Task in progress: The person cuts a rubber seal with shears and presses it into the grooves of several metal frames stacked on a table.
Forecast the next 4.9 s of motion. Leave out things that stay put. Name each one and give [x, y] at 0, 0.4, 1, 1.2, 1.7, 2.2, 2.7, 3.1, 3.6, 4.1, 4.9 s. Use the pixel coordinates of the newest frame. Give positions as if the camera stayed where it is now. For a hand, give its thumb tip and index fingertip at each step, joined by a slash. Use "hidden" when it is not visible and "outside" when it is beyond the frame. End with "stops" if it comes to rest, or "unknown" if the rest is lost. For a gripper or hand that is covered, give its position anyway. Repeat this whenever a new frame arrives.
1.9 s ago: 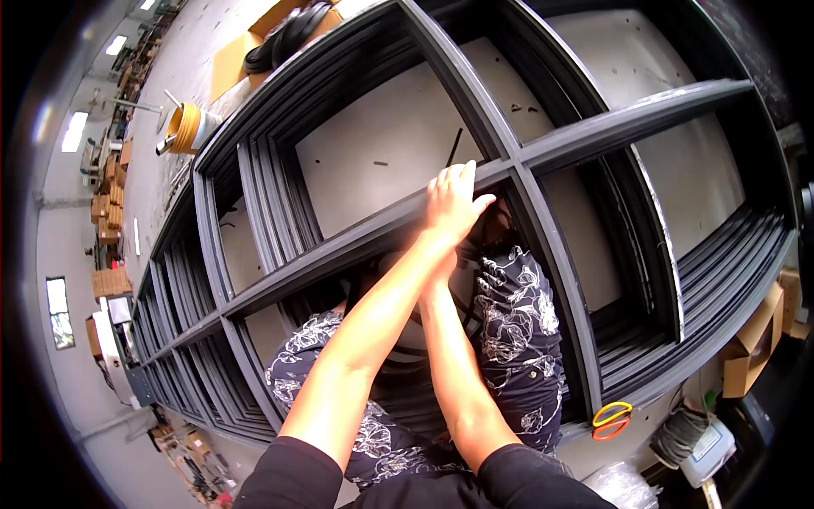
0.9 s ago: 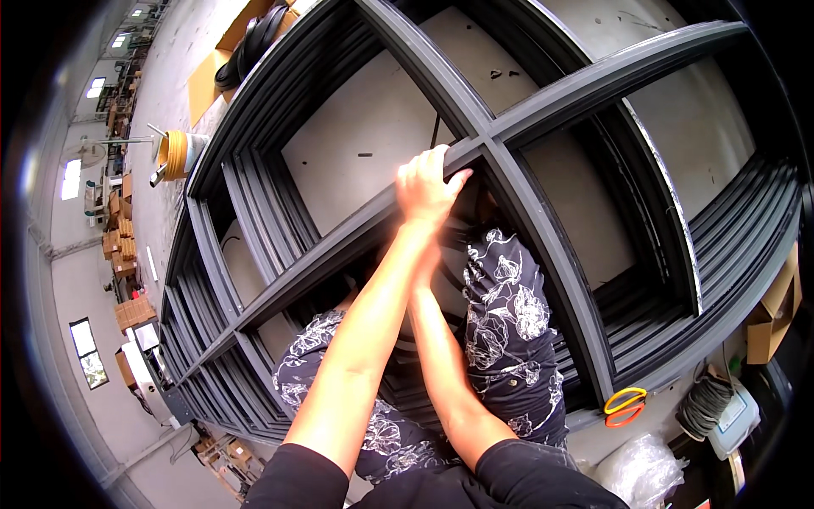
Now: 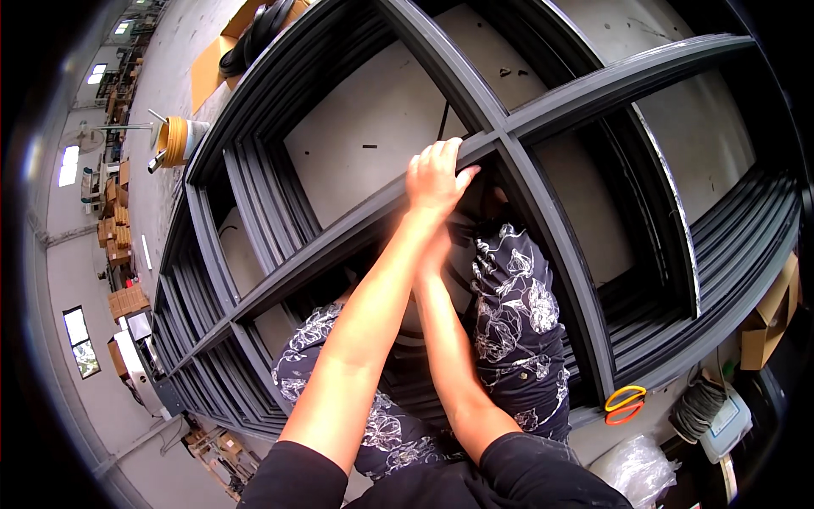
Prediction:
black rubber seal strip: [468, 191] [472, 206] [469, 201] [467, 201] [446, 213] [373, 254] [376, 234] [377, 235] [403, 297] [368, 239] [370, 237]
left hand: [474, 170]/[456, 143] [478, 168]/[458, 142] [481, 167]/[455, 149] [476, 168]/[451, 150] [401, 315]/[392, 289] [328, 275]/[325, 274] [336, 269]/[334, 266] [343, 269]/[338, 267] [365, 336]/[355, 330] [345, 268]/[341, 272] [349, 264]/[347, 268]
right hand: [436, 219]/[422, 202] [434, 222]/[420, 213] [447, 209]/[429, 196] [439, 205]/[423, 194] [415, 220]/[419, 225] [409, 233]/[439, 238] [492, 170]/[460, 136] [491, 165]/[465, 135] [467, 185]/[434, 150] [462, 182]/[440, 153] [432, 193]/[425, 169]

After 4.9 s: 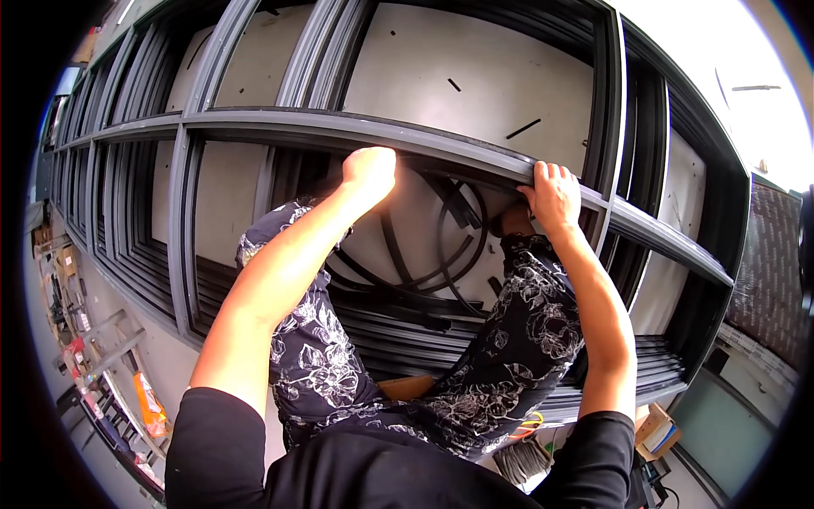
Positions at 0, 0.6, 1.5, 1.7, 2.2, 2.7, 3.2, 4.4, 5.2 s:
black rubber seal strip: [439, 168] [431, 163] [442, 167] [442, 167] [443, 166] [429, 164] [436, 165] [428, 164] [391, 167]
left hand: [387, 169]/[381, 171] [392, 169]/[388, 171] [380, 172]/[375, 172] [384, 170]/[378, 171] [386, 168]/[381, 169] [386, 169]/[380, 170] [381, 167]/[383, 169] [389, 171]/[389, 174] [366, 182]/[348, 190]
right hand: [522, 187]/[539, 170] [472, 173]/[487, 155] [570, 206]/[582, 188] [565, 204]/[581, 188] [549, 198]/[566, 180] [469, 171]/[486, 148] [572, 203]/[583, 181] [469, 171]/[478, 149] [445, 161]/[460, 144]

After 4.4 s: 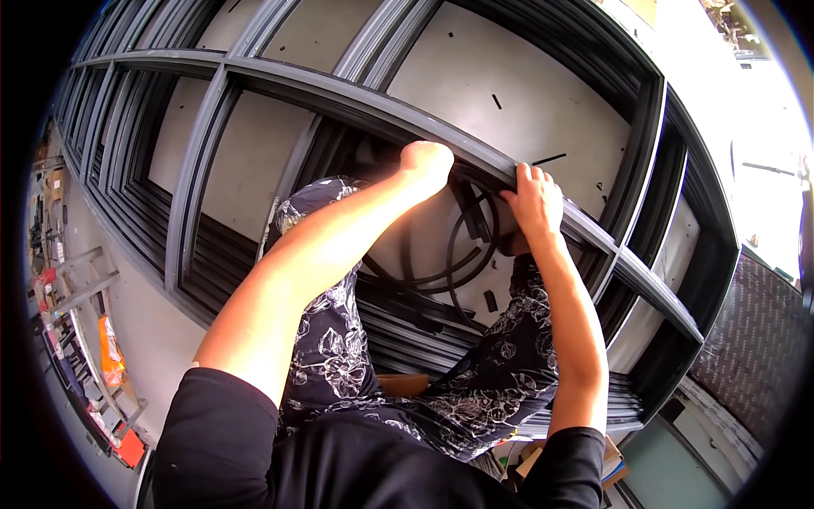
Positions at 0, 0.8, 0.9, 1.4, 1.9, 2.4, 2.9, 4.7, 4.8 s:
black rubber seal strip: [473, 174] [445, 169] [426, 158] [352, 117] [358, 117] [344, 125] [351, 119] [382, 122] [380, 125]
left hand: [433, 170]/[433, 173] [424, 177]/[402, 180] [391, 162]/[367, 164] [288, 109]/[287, 103] [311, 108]/[312, 104] [291, 124]/[295, 109] [307, 127]/[306, 113] [352, 120]/[345, 116] [351, 120]/[344, 115]
right hand: [509, 191]/[524, 174] [490, 176]/[508, 164] [493, 173]/[510, 162] [492, 177]/[511, 161] [461, 162]/[484, 142] [439, 161]/[452, 119] [459, 162]/[470, 125] [450, 152]/[464, 130] [455, 152]/[466, 131]

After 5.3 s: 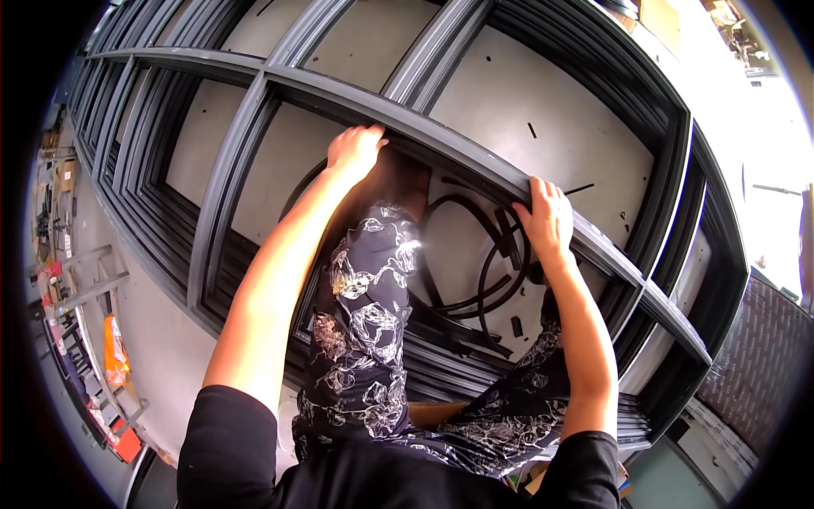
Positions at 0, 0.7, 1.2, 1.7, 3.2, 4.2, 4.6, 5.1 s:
black rubber seal strip: [426, 153] [431, 158] [431, 158] [432, 157] [445, 164] [448, 164] [439, 163] [439, 162]
right hand: [520, 206]/[536, 186] [532, 214]/[557, 202] [516, 201]/[543, 190] [513, 198]/[535, 185] [550, 224]/[558, 192] [548, 224]/[574, 212] [536, 219]/[547, 181] [531, 214]/[544, 180]

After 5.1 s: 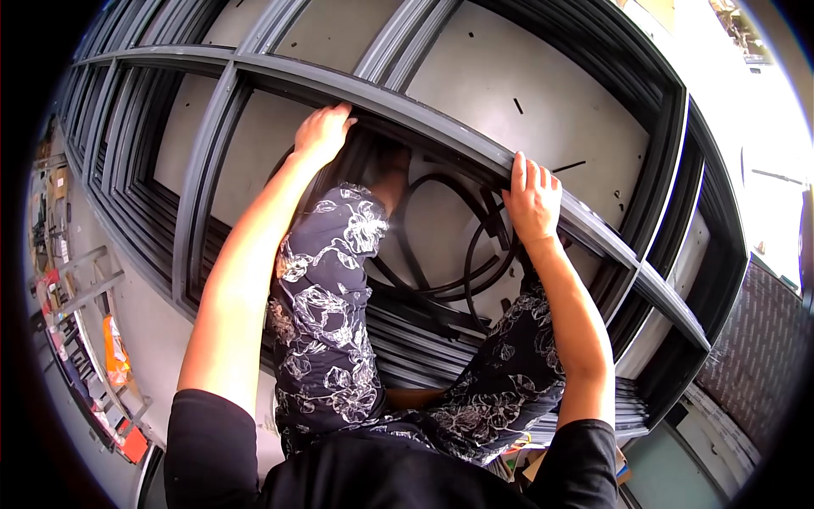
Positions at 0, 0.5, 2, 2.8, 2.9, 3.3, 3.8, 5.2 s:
black rubber seal strip: [410, 137] [413, 136] [395, 133] [321, 96] [325, 95] [328, 107] [329, 105] [347, 107]
left hand: [353, 120]/[344, 115] [352, 116]/[344, 110] [339, 124]/[339, 112] [288, 79]/[276, 86] [283, 77]/[280, 84] [290, 88]/[296, 89] [298, 75]/[305, 79] [300, 68]/[302, 73]
right hand: [512, 189]/[523, 152] [497, 180]/[513, 145] [570, 223]/[583, 193] [361, 102]/[347, 81] [359, 100]/[353, 74] [349, 102]/[358, 65] [346, 103]/[357, 63] [272, 68]/[294, 50]

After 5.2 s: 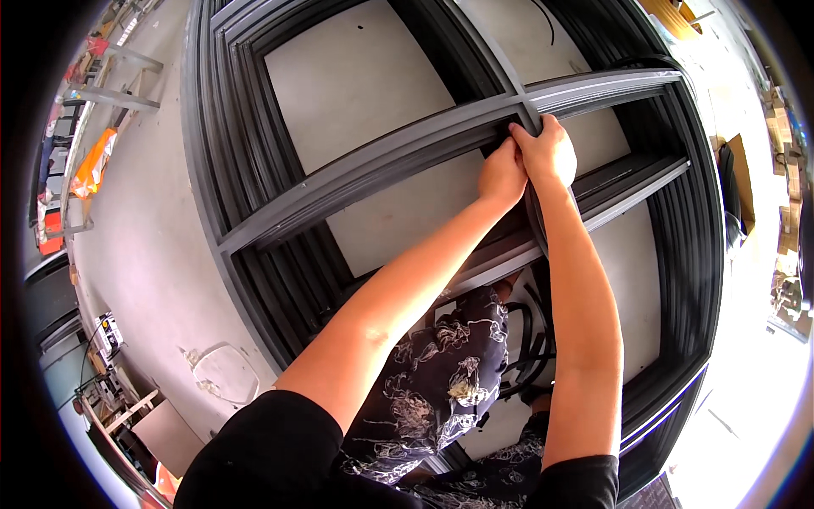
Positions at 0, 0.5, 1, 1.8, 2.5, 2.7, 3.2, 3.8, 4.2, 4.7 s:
black rubber seal strip: [537, 229] [533, 234] [533, 239] [538, 246] [541, 267] [545, 269] [542, 253] [540, 221] [534, 209] [535, 214]
left hand: [529, 152]/[521, 151] [528, 158]/[519, 159] [531, 156]/[520, 153] [538, 174]/[523, 172] [546, 201]/[529, 191] [547, 200]/[535, 194] [542, 193]/[537, 192] [532, 183]/[532, 182] [529, 184]/[521, 175] [533, 197]/[556, 175]
right hand: [512, 126]/[538, 129] [512, 130]/[538, 129] [512, 127]/[536, 127] [511, 128]/[536, 129] [514, 132]/[538, 130] [525, 146]/[549, 135] [545, 214]/[576, 186] [544, 233]/[576, 216] [543, 226]/[565, 223] [541, 225]/[569, 218]

